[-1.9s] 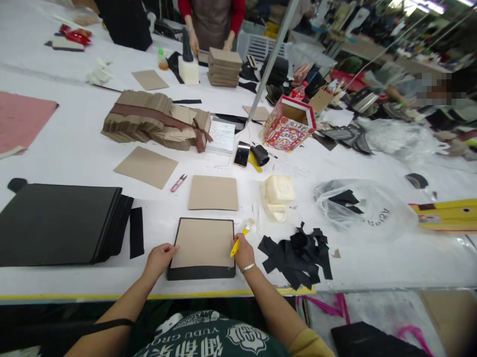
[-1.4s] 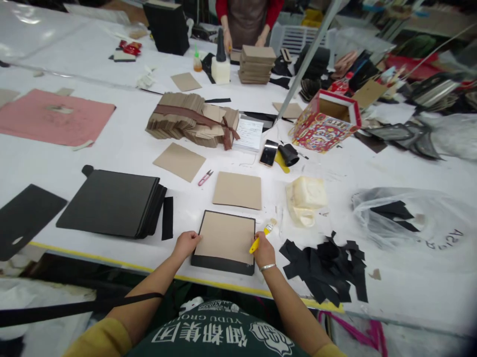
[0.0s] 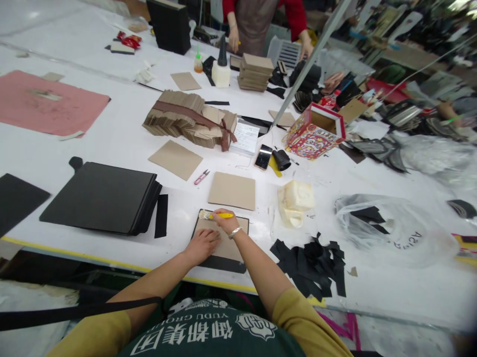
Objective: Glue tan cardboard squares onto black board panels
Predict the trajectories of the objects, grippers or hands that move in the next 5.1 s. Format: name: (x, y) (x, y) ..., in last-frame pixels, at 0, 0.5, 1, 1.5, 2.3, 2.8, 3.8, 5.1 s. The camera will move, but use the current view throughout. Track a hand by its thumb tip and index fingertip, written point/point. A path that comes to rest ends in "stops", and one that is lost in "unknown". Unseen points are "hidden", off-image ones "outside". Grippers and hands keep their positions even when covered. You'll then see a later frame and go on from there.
yellow-handled glue brush: (219, 215) (267, 229) (286, 261) (287, 254) (255, 247) (253, 225) (257, 223) (253, 224)
black fabric strip: hidden (292, 255) (290, 254) (285, 255) (239, 244) (225, 224) (230, 229) (225, 220)
left hand: (215, 250)/(222, 240) (214, 250)/(222, 243) (216, 250)/(223, 243) (216, 251)/(222, 242) (229, 235)/(228, 237) (206, 218)/(205, 222) (211, 236)/(212, 239) (205, 213)/(204, 217)
right hand: (214, 214)/(214, 215) (262, 227)/(260, 227) (282, 259)/(283, 255) (283, 250)/(283, 250) (247, 250)/(249, 244) (247, 225)/(249, 222) (248, 223)/(243, 219) (246, 224)/(248, 221)

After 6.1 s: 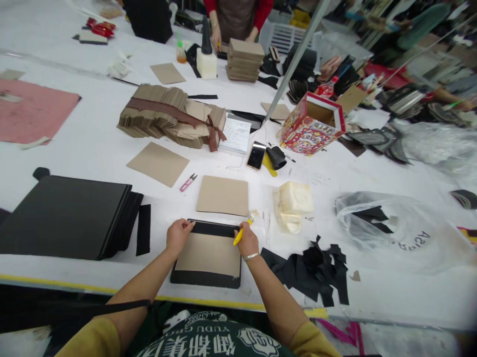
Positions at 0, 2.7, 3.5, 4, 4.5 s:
yellow-handled glue brush: (243, 230) hidden hidden (162, 271) (149, 265)
black board panel: (61, 215) (61, 215) (61, 215) (67, 215) (73, 247)

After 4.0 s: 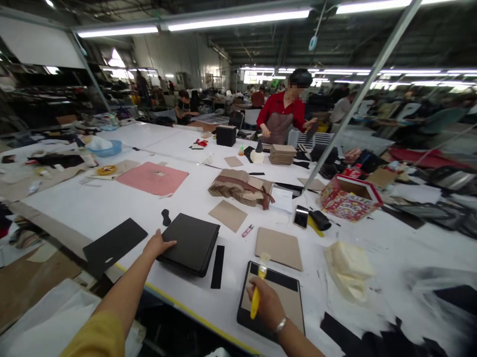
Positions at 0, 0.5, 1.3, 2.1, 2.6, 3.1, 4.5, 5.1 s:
yellow-handled glue brush: (258, 288) (251, 280) (320, 324) (402, 331) (385, 324) (402, 326) (395, 317) (368, 282)
black board panel: (189, 241) (207, 258) (279, 308) stops
left hand: (175, 238)/(166, 231) (180, 258)/(177, 254) (255, 302)/(250, 304) (248, 295)/(240, 284) (241, 294)/(237, 291) (238, 292)/(235, 289) (239, 290)/(234, 287) (287, 275)/(286, 265)
right hand: (250, 290)/(250, 286) (241, 278)/(245, 273) (315, 325)/(315, 322) (394, 321)/(381, 314) (376, 316)/(369, 311) (401, 321)/(392, 321) (384, 308)/(378, 307) (359, 276)/(355, 281)

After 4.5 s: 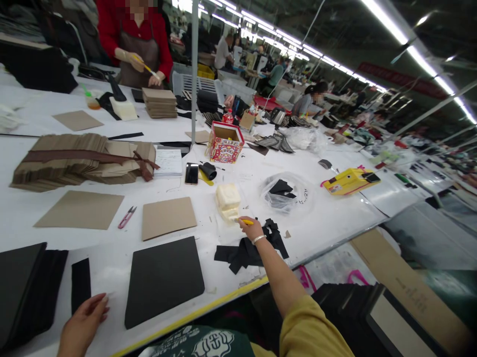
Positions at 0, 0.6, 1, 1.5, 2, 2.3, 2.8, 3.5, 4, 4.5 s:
yellow-handled glue brush: (244, 221) (228, 208) (148, 219) (164, 195) (194, 201) (200, 218) (151, 206) (189, 194) (209, 202) (188, 221)
tan cardboard square: (169, 217) (169, 217) (169, 217) (169, 217) (169, 217) (169, 217) (169, 217) (169, 217) (164, 210) (143, 215)
left hand: (107, 299)/(105, 297) (165, 243)/(165, 232) (180, 235)/(175, 225) (179, 234)/(176, 223) (173, 228)/(175, 219) (173, 224)/(174, 220) (177, 224)/(182, 219) (173, 225)/(175, 225) (167, 220)/(170, 219) (126, 232)/(120, 231)
right hand: (239, 220)/(237, 220) (222, 206)/(222, 211) (146, 218)/(145, 221) (161, 191)/(162, 196) (190, 198)/(192, 203) (198, 213)/(199, 218) (147, 209)/(145, 206) (185, 193)/(184, 197) (203, 201)/(202, 196) (179, 222)/(183, 221)

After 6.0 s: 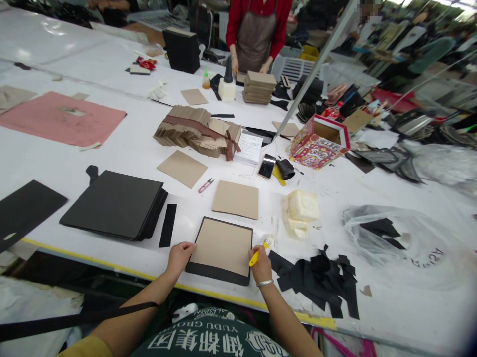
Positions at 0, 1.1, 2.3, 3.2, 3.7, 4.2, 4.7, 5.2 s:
yellow-handled glue brush: (259, 254) (258, 252) (253, 233) (269, 241) (274, 253) (278, 264) (283, 275) (268, 270)
black fabric strip: hidden hidden (295, 274) (295, 274) (295, 274) (294, 275) (292, 275) (272, 273)
left hand: (196, 244)/(196, 249) (198, 245)/(196, 249) (217, 258)/(224, 249) (215, 260)/(224, 250) (215, 260)/(224, 250) (216, 255)/(222, 245) (232, 255)/(228, 255) (250, 261)/(249, 261)
right hand: (252, 251)/(253, 251) (254, 253)/(255, 250) (254, 230)/(250, 227) (262, 236)/(259, 238) unknown

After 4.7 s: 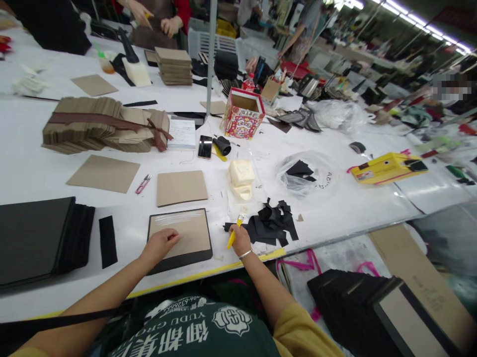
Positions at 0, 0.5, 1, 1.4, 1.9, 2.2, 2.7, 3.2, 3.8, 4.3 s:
yellow-handled glue brush: (235, 232) (222, 234) (219, 229) (206, 230) (204, 210) (205, 209) (205, 207) (196, 211) (191, 218) (173, 222)
black fabric strip: (237, 228) (220, 234) (207, 235) (181, 235) (169, 216) (172, 213) (174, 213) (171, 213) (154, 216) (154, 216)
black board panel: (28, 240) (28, 240) (28, 240) (28, 240) (28, 240) (28, 240) (28, 240) (28, 240) outside outside
left hand: (180, 236)/(179, 238) (199, 233)/(200, 234) (198, 238)/(203, 222) (170, 229)/(170, 234) (149, 219)/(148, 226) (153, 217)/(150, 225) (156, 216)/(152, 225) (162, 227)/(163, 215) (8, 236)/outside outside
right hand: (232, 232)/(230, 231) (219, 238)/(218, 235) (211, 234)/(211, 229) (199, 239)/(202, 231) (197, 213)/(200, 209) (199, 211)/(201, 208) (200, 210)/(202, 206) (192, 216)/(189, 212) (187, 220)/(183, 213) (163, 230)/(165, 220)

